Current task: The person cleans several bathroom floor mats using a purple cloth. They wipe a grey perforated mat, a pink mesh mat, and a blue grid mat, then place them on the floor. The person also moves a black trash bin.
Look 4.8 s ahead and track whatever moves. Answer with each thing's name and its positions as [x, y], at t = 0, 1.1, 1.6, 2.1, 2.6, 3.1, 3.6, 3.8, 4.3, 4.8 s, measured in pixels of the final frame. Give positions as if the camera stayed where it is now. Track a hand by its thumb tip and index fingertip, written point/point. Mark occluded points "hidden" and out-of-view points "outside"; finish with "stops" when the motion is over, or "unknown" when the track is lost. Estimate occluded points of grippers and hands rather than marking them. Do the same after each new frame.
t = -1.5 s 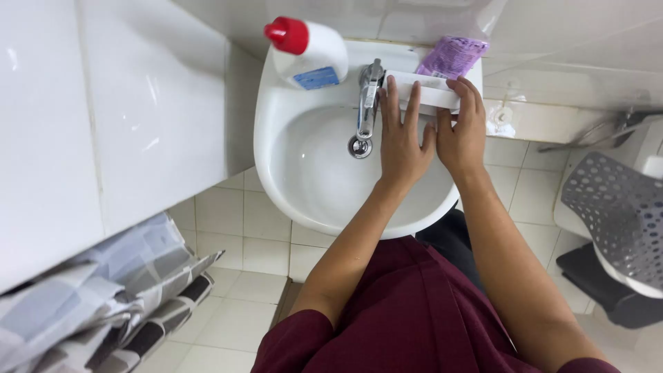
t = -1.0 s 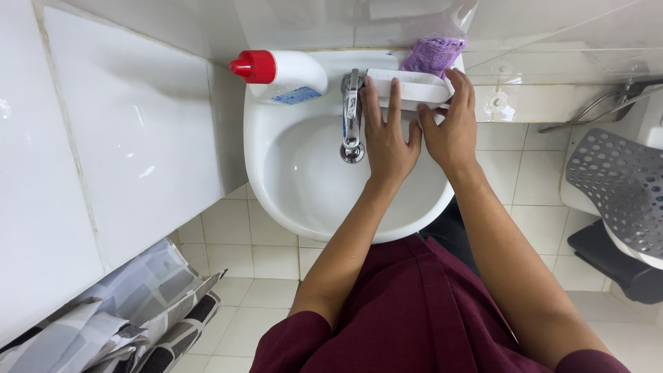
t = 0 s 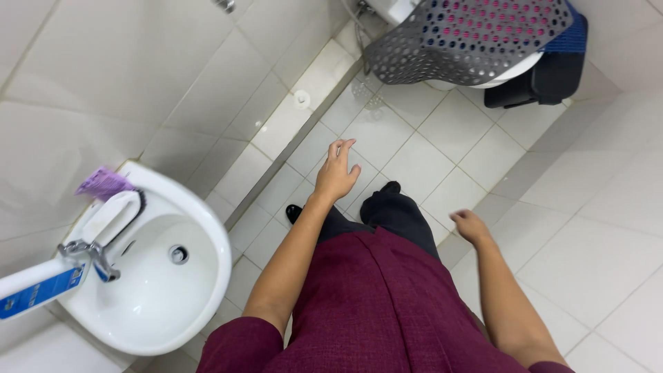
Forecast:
grey perforated mat: [471, 39] [471, 39] [471, 39] [471, 39] [471, 39] [471, 39] [463, 57] [459, 58] [452, 62] [394, 137]
purple striped cloth: hidden outside outside [460, 57] [481, 142] [508, 93] [511, 71] [514, 64] [570, 88] [520, 201]
left hand: [358, 166]/[352, 140] outside outside [483, 49]/[461, 59] [504, 134]/[484, 140] [509, 103]/[494, 100] [508, 70]/[496, 79] [517, 51]/[482, 60] [588, 36]/[557, 47] [492, 163]/[484, 162]
right hand: [451, 214]/[455, 215] [512, 140]/[509, 147] outside unknown

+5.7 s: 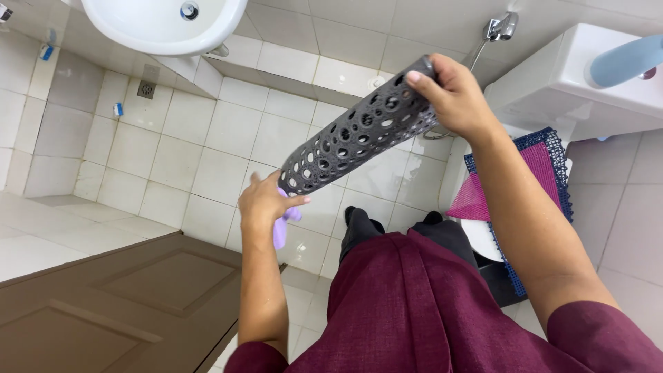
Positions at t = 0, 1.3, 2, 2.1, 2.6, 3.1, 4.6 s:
grey perforated mat: [357, 133] [330, 167] [314, 144] [334, 127] [428, 113] [481, 87] [402, 63]
purple striped cloth: [284, 218] [269, 93] [351, 95] [313, 126] [472, 82] [444, 65] [360, 2]
light blue spray bottle: [625, 62] [625, 62] [625, 62] [625, 62] [625, 62] [625, 62] [460, 161]
left hand: [316, 193]/[279, 158] [273, 123]/[298, 101] [267, 117]/[300, 97] [280, 120]/[309, 110] [427, 88]/[411, 69] [436, 51]/[437, 44] outside
right hand: [416, 73]/[416, 80] [279, 122]/[263, 90] [356, 97]/[356, 85] [346, 116]/[348, 97] [475, 88]/[483, 69] [628, 74]/[660, 70] [453, 142]/[449, 139]

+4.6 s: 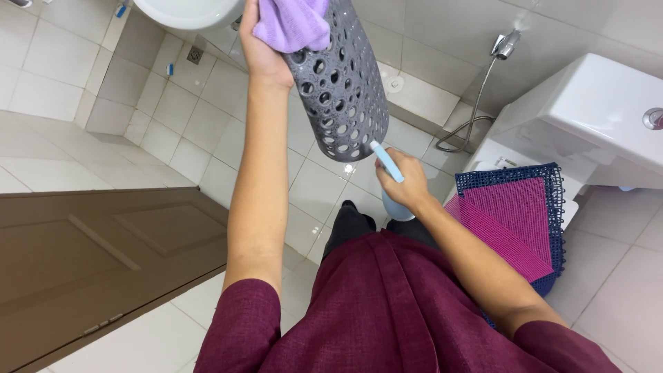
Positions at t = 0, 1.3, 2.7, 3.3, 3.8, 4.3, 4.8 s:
grey perforated mat: [340, 83] [307, 95] [313, 123] [270, 58] [277, 66] [283, 119] [211, 151]
purple striped cloth: [293, 23] [231, 50] [368, 88] [345, 74] [364, 168] [297, 61] [234, 89]
light blue spray bottle: [395, 186] [591, 117] [624, 101] stops
left hand: outside [190, 31]/[219, 16] [260, 85]/[285, 68] [194, 57]/[226, 28] [141, 21]/outside [204, 86]/[239, 69] [115, 119]/[155, 100]
right hand: [380, 167]/[380, 163] [638, 91]/[630, 109] [370, 83]/[363, 77] [354, 99]/[355, 75] [373, 161]/[371, 156] [296, 74]/[295, 56] [244, 106]/[245, 89]

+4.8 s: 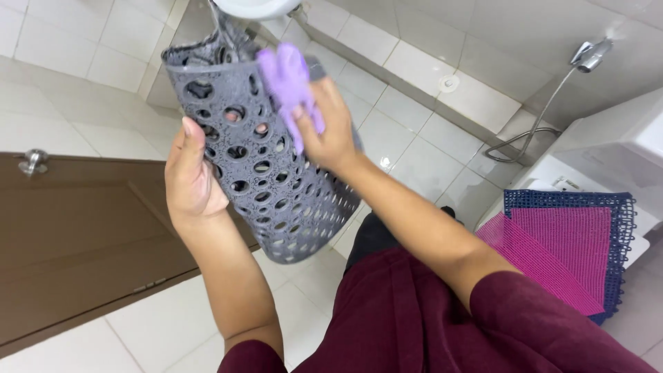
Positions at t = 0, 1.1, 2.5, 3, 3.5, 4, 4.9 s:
grey perforated mat: [264, 155] [262, 79] [318, 173] [331, 160] [345, 107] [390, 121] [437, 85]
purple striped cloth: [290, 91] [376, 148] [407, 88] [351, 112] [290, 179] [624, 179] [615, 118]
light blue spray bottle: outside outside outside outside outside outside [642, 159]
left hand: [183, 121]/[219, 104] [139, 36]/[181, 7] [280, 118]/[295, 103] [310, 141]/[314, 122] [309, 109]/[315, 91] [356, 113]/[364, 99] [396, 74]/[410, 59]
right hand: [297, 109]/[300, 91] [367, 149]/[370, 146] [408, 77]/[417, 74] [347, 118]/[340, 107] [287, 191]/[284, 167] [622, 174]/[642, 168] [620, 131]/[617, 107]

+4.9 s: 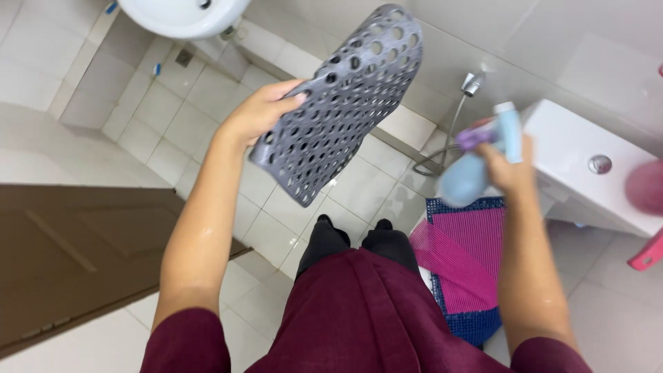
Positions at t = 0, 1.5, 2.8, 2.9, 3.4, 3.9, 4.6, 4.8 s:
grey perforated mat: [340, 109] [317, 118] [324, 109] [309, 113] [293, 128] [287, 177] [254, 137] [259, 136]
purple striped cloth: [477, 137] [463, 137] [326, 166] [341, 177] [311, 150] [322, 119] [346, 135] [322, 80]
light blue spray bottle: [477, 166] [454, 164] [562, 145] stops
left hand: [303, 99]/[316, 86] [282, 110]/[298, 96] [279, 99]/[288, 83] [272, 98]/[283, 82] [276, 123]/[284, 104] [275, 147]/[283, 129] [217, 123]/[226, 96] [234, 118]/[245, 91]
right hand: [481, 147]/[477, 128] [466, 144]/[476, 127] [326, 188]/[318, 173] [347, 184]/[348, 174] [314, 176]/[302, 165] [322, 153]/[314, 133] [355, 135]/[354, 118] [317, 115]/[311, 94]

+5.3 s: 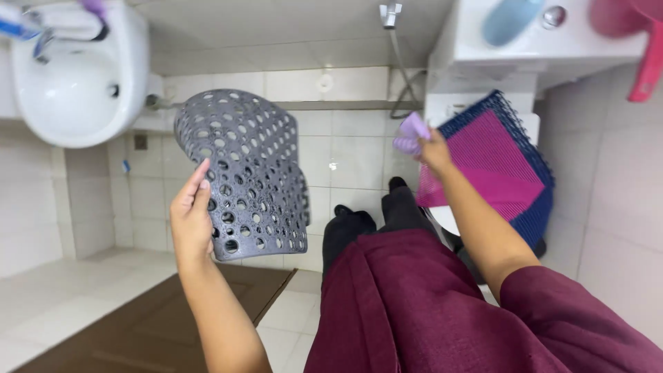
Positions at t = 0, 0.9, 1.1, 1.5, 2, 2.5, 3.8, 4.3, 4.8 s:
grey perforated mat: [247, 176] [314, 154] [286, 183] [239, 213] [187, 237] [176, 194] [179, 234] [224, 210] [236, 176]
purple striped cloth: [411, 134] [563, 36] [563, 36] hidden hidden hidden hidden hidden hidden
left hand: [211, 182]/[212, 162] [275, 173]/[261, 149] [233, 217]/[217, 198] [225, 280]/[212, 272] [211, 262]/[246, 241] [182, 239]/[186, 233] [203, 264]/[213, 261] [237, 204]/[246, 207] [258, 178]/[262, 181]
right hand: [418, 138]/[419, 131] [370, 126]/[367, 135] [322, 153]/[328, 162] [168, 201]/[166, 209] [128, 255]/[130, 253] [112, 199]/[114, 199] [124, 244]/[131, 241] [176, 204]/[180, 203] [198, 180]/[202, 179]

